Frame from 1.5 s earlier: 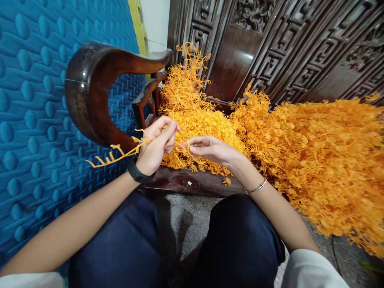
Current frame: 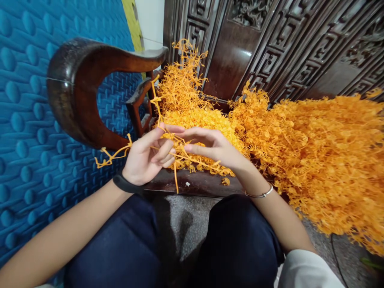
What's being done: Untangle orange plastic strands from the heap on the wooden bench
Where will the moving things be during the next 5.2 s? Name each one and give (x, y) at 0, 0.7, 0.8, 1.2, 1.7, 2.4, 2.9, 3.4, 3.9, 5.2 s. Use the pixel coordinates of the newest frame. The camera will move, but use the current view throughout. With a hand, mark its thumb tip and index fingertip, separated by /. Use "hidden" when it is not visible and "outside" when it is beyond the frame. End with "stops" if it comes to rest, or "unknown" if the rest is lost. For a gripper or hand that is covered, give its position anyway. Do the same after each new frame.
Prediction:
branched orange plastic stem: (167, 138) (166, 146) (166, 146) (164, 145) (166, 150) (152, 160) (174, 168) (189, 193) (192, 191) (191, 180)
left hand: (161, 120)/(178, 130) (165, 122)/(179, 131) (166, 122)/(178, 127) (162, 120)/(173, 123) (174, 131)/(176, 139) (180, 141)/(184, 151) (167, 125)/(208, 133) (215, 248)/(241, 191) (214, 240)/(235, 197) (204, 186)/(228, 184)
right hand: (185, 151)/(175, 140) (185, 151)/(191, 148) (184, 153)/(189, 153) (180, 147)/(178, 145) (194, 133)/(198, 135) (236, 113)/(239, 113) (223, 110)/(222, 113) (227, 111)/(225, 115) (222, 114)/(226, 113) (241, 127)/(252, 107)

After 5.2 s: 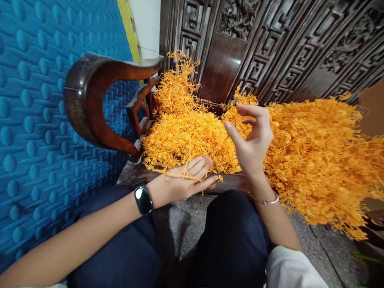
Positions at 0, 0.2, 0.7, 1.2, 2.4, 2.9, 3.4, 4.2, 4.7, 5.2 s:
branched orange plastic stem: (186, 175) (192, 186) (214, 135) (246, 85) (211, 185) (250, 132) (209, 98) (185, 78) hidden hidden
left hand: (197, 180)/(218, 177) (205, 196)/(217, 192) (197, 178)/(216, 162) (181, 155)/(174, 132) (182, 160)/(181, 159) (181, 154)/(180, 155) (204, 199)/(200, 200) (205, 209)/(205, 203) (204, 216)/(204, 216) (209, 231)/(213, 226)
right hand: (227, 126)/(234, 109) (208, 153)/(189, 150) (221, 130)/(213, 133) (228, 122)/(214, 130) (184, 167)/(188, 164) (213, 129)/(217, 130) unknown

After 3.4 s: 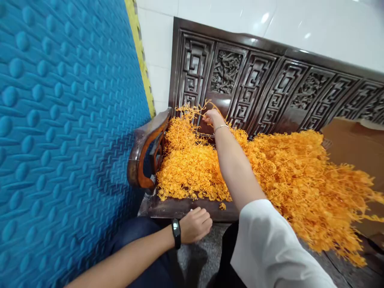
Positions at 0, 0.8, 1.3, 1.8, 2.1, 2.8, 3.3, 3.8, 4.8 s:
branched orange plastic stem: (208, 143) (188, 122) hidden hidden hidden hidden hidden hidden hidden
thin pink string: hidden hidden hidden hidden (239, 179) (232, 164) (222, 174) (220, 176) (214, 177)
left hand: (212, 227)/(208, 228) (214, 237)/(213, 231) (213, 245)/(213, 245) (219, 261)/(222, 256) (227, 241)/(227, 242) (219, 181)/(217, 173) (221, 185)/(220, 180) (221, 185)/(220, 184) (212, 178)/(212, 180)

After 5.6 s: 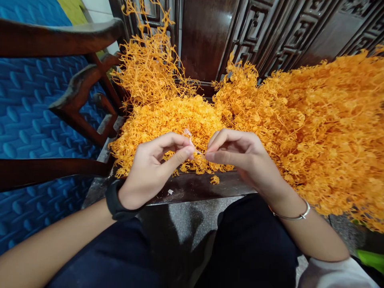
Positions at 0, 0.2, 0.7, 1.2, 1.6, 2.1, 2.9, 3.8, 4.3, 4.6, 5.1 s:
thin pink string: (193, 146) (194, 150) (199, 151) (197, 152) (201, 145) (197, 148) (195, 143) (211, 117) (209, 111) (207, 110) (157, 127)
left hand: (192, 150)/(193, 150) (194, 153)/(194, 153) (200, 163)/(201, 165) (196, 158)/(196, 159) (197, 159)/(198, 158) (196, 158)/(196, 163) (187, 148)/(186, 148) (160, 126)/(160, 125) (142, 117)/(143, 119) (136, 113)/(136, 115) (133, 107)/(129, 113)
right hand: (207, 157)/(212, 155) (205, 156)/(205, 154) (203, 161)/(202, 161) (202, 155)/(202, 159) (202, 156)/(200, 157) (197, 160)/(199, 161) (212, 144)/(212, 148) (282, 99)/(283, 107) (289, 101)/(289, 106) (297, 106)/(297, 108) (291, 106)/(291, 110)

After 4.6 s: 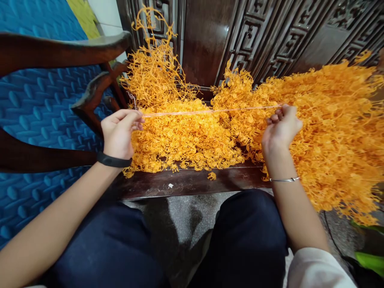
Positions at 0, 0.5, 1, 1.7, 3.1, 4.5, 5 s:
thin pink string: (204, 111) (159, 126) (185, 132) (191, 149) (239, 133) (245, 124) (192, 167)
left hand: (142, 114)/(142, 115) (139, 109)/(135, 113) (185, 147)/(186, 144) (200, 160)/(199, 159) (190, 151)/(190, 144) (183, 148)/(181, 154) (190, 154)/(189, 155)
right hand: (284, 108)/(283, 110) (279, 109)/(278, 112) (192, 147)/(193, 149) (195, 144)/(200, 136) (284, 116)/(275, 113) (272, 116)/(270, 122) (188, 162)/(192, 168)

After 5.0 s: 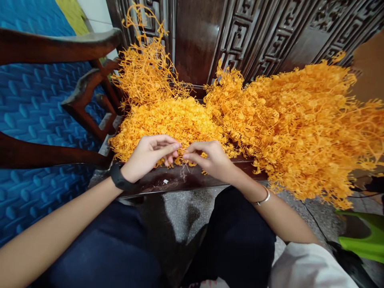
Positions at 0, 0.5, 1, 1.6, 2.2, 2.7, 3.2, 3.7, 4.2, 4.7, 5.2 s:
thin pink string: (184, 160) (182, 165) (190, 149) (239, 126) (267, 124) (235, 166) stops
left hand: (183, 148)/(181, 150) (194, 167)/(196, 141) (192, 156)/(188, 167) (174, 144)/(170, 155) (176, 148)/(182, 129) (175, 141)/(181, 126) (171, 134)/(179, 125) (168, 135)/(187, 136) (142, 120)/(173, 125) (158, 129)/(183, 150) (223, 190)/(217, 196)
right hand: (181, 157)/(185, 162) (186, 160)/(184, 163) (195, 142)/(196, 144) (250, 116)/(249, 119) (277, 125)/(275, 117) (234, 149)/(232, 136) (243, 138)/(241, 129) (178, 188)/(161, 166) (177, 161)/(172, 132) (212, 124)/(207, 117) (263, 95)/(263, 96)

